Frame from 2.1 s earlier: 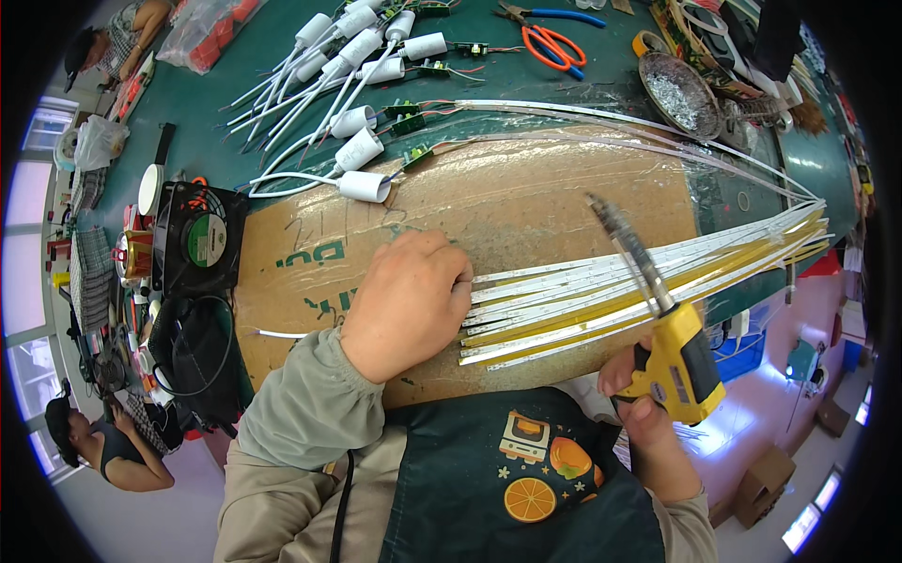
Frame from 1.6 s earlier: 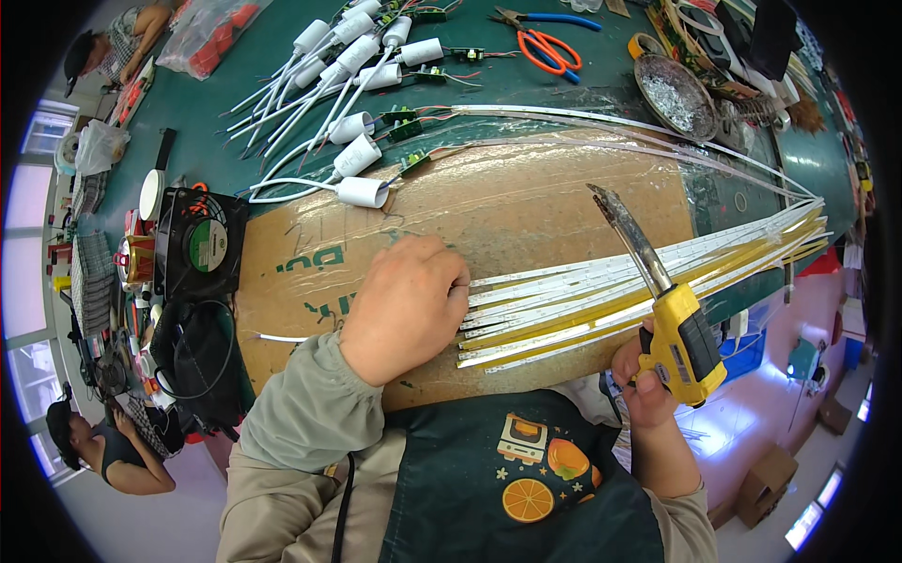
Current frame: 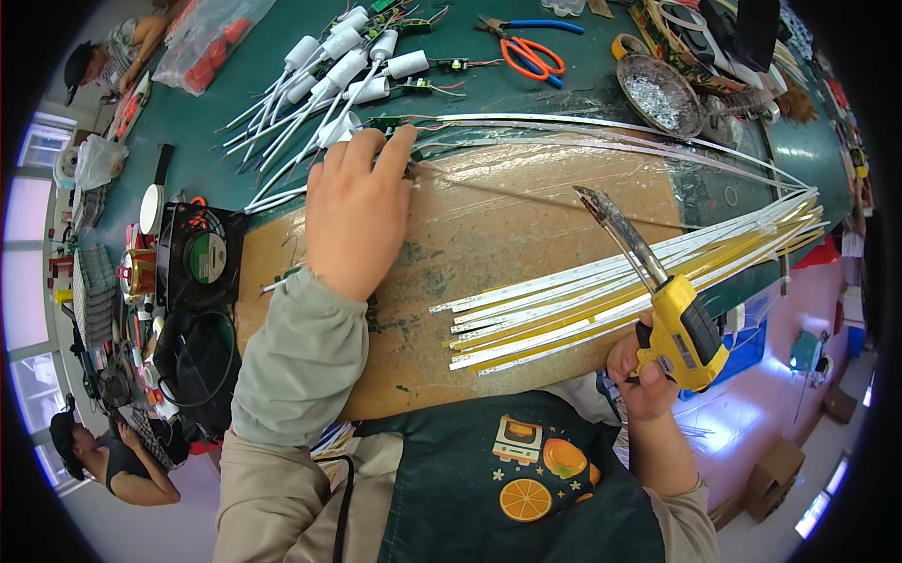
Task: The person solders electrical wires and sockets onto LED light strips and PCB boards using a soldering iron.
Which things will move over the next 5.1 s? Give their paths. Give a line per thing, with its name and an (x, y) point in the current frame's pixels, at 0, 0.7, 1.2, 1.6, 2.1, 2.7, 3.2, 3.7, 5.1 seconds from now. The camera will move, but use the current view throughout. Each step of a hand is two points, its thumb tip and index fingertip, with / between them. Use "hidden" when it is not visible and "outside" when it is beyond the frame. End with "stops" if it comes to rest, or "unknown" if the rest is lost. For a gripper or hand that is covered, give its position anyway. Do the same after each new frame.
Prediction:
yellow soldering gun: (681, 324) (683, 322) (682, 319) (684, 316) (682, 316) (682, 316) (684, 314) (685, 313) (764, 311)
left hand: (403, 182)/(411, 140) (457, 292)/(458, 250) (485, 379)/(487, 302) (478, 258)/(474, 240) (474, 261)/(473, 259) (481, 285)/(487, 263) (478, 278)/(483, 270) (476, 281)/(484, 270) (476, 321)/(481, 298)
right hand: (646, 370)/(637, 307) (647, 368)/(639, 307) (649, 368)/(641, 306) (650, 363)/(639, 304) (648, 365)/(638, 303) (651, 364)/(640, 302) (652, 360)/(639, 302) (652, 360)/(640, 300) (741, 340)/(736, 297)

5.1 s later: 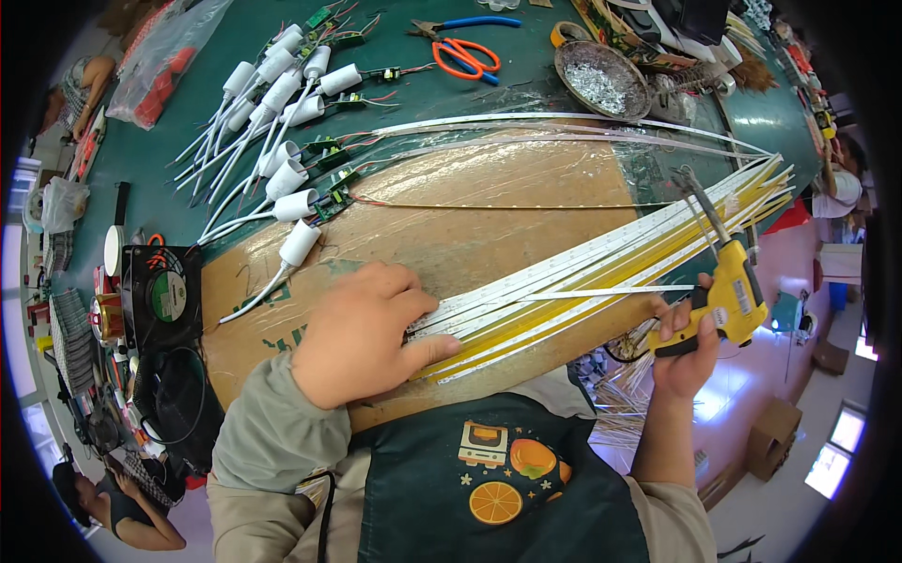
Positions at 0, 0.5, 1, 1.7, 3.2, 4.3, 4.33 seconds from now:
yellow soldering gun: (733, 286) (747, 276) (772, 239) (829, 268) (748, 174) (651, 266) (651, 266)
bundle of white and yellow LED strips: (592, 279) (598, 280) (597, 282) (600, 280) (595, 276) (571, 275) (571, 275)
left hand: (428, 332)/(431, 308) (440, 326)/(434, 309) (439, 320)/(435, 305) (437, 318)/(435, 303) (443, 331)/(448, 309) (433, 371)/(399, 260) (450, 380)/(416, 269)
right hand: (711, 318)/(701, 274) (732, 308)/(715, 269) (739, 263)/(740, 220) (779, 296)/(785, 217) (716, 193)/(722, 164) (619, 321)/(598, 259) (618, 322)/(597, 260)

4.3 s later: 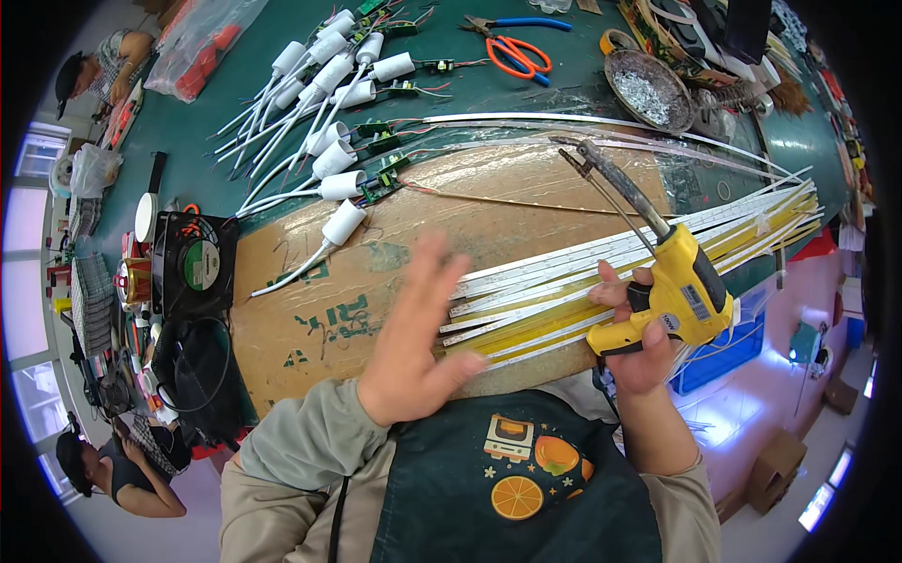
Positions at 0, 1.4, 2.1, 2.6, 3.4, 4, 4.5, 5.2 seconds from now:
yellow soldering gun: (685, 277) (652, 305) (671, 311) (667, 310) (664, 306) (633, 330) (591, 366) (584, 359)
white socket with cable and driver board: (369, 49) (369, 49) (389, 300) hidden hidden hidden hidden hidden
left hand: (485, 370)/(460, 258) (341, 118)/(336, 100) (312, 342)/(314, 306) (445, 312)/(468, 287) (452, 324)/(467, 308) (428, 285)/(440, 273) (425, 289)/(438, 275) (425, 293)/(437, 278)
right hand: (650, 329)/(633, 266) (616, 358)/(606, 296) (635, 357)/(624, 293) (628, 361)/(618, 295) (627, 357)/(616, 293) (595, 402)/(590, 318) (554, 412)/(561, 405) (556, 403)/(556, 390)

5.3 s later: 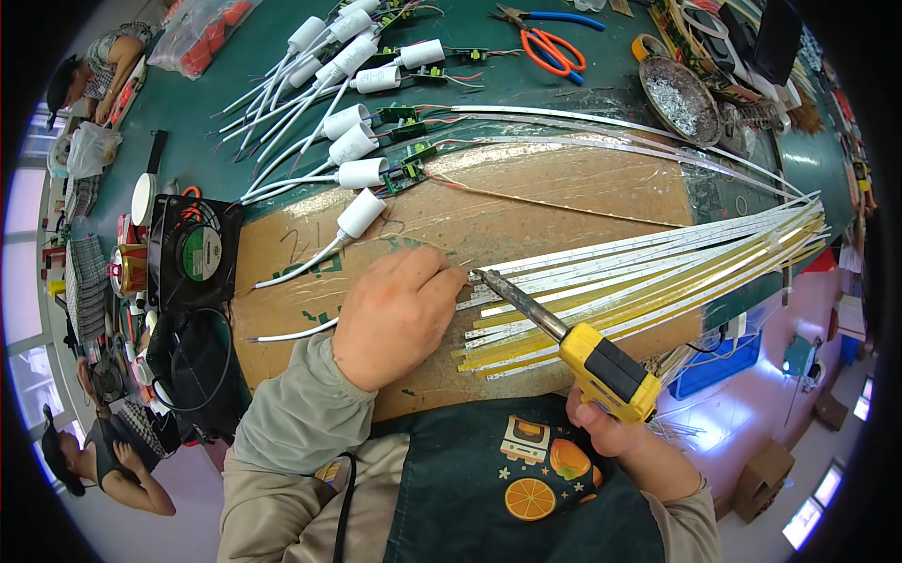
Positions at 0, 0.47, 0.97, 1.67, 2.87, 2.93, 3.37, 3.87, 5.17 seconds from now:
yellow soldering gun: (599, 365) (614, 363) (622, 361) (619, 360) (598, 365) (598, 365) (610, 365) stops
right hand: (569, 409)/(568, 395) (583, 409)/(581, 413) (585, 415)/(584, 381) (583, 418)/(580, 371) (566, 409)/(567, 396) (567, 408)/(568, 396) (581, 408)/(578, 412) (585, 419)/(581, 365) (576, 414)/(577, 371)

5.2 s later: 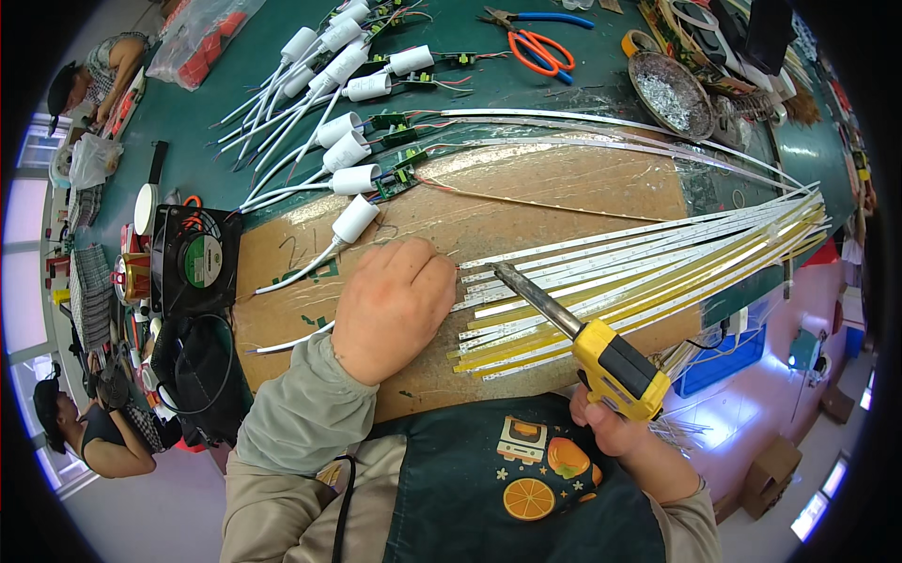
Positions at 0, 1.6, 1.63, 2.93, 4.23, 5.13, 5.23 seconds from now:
yellow soldering gun: (609, 362) (607, 359) (607, 359) (655, 314) (650, 308) (651, 316) (651, 316)
thin white LED strip: (581, 241) (579, 240) (579, 240) (580, 240) (580, 239) (576, 166) (576, 166)
left hand: (445, 282)/(448, 269) (447, 272)/(445, 267) (447, 271)/(446, 267) (448, 273)/(447, 268) (443, 274)/(444, 263) (428, 110)/(421, 93) (441, 90)/(440, 72)
right hand: (575, 414)/(575, 371) (574, 407)/(576, 366) (574, 407)/(575, 367) (624, 372)/(612, 306) (614, 361)/(605, 311) (614, 370)/(608, 309) (616, 368)/(608, 308)

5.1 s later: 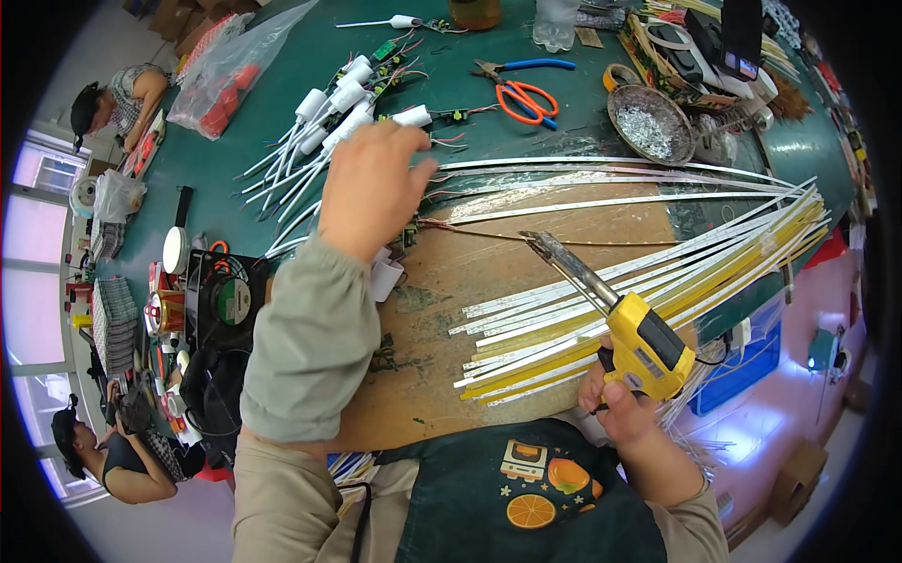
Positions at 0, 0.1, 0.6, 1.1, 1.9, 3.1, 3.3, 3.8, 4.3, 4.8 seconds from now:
yellow soldering gun: (641, 338) (641, 338) (638, 338) (641, 333) (643, 334) (603, 389) (600, 387) (599, 385) (614, 378) (615, 380)
left hand: (426, 166)/(419, 150) (437, 146)/(434, 129) (434, 136)/(439, 125) (149, 136)/(181, 100) (446, 317)/(442, 309) stops
right hand: (607, 391)/(602, 335) (609, 389)/(601, 335) (603, 389)/(599, 343) (603, 387)/(601, 336) (610, 388)/(601, 335) (570, 439)/(572, 404) (569, 436)/(571, 410) (571, 433)/(571, 400) (581, 434)/(579, 389) (585, 430)/(583, 388)

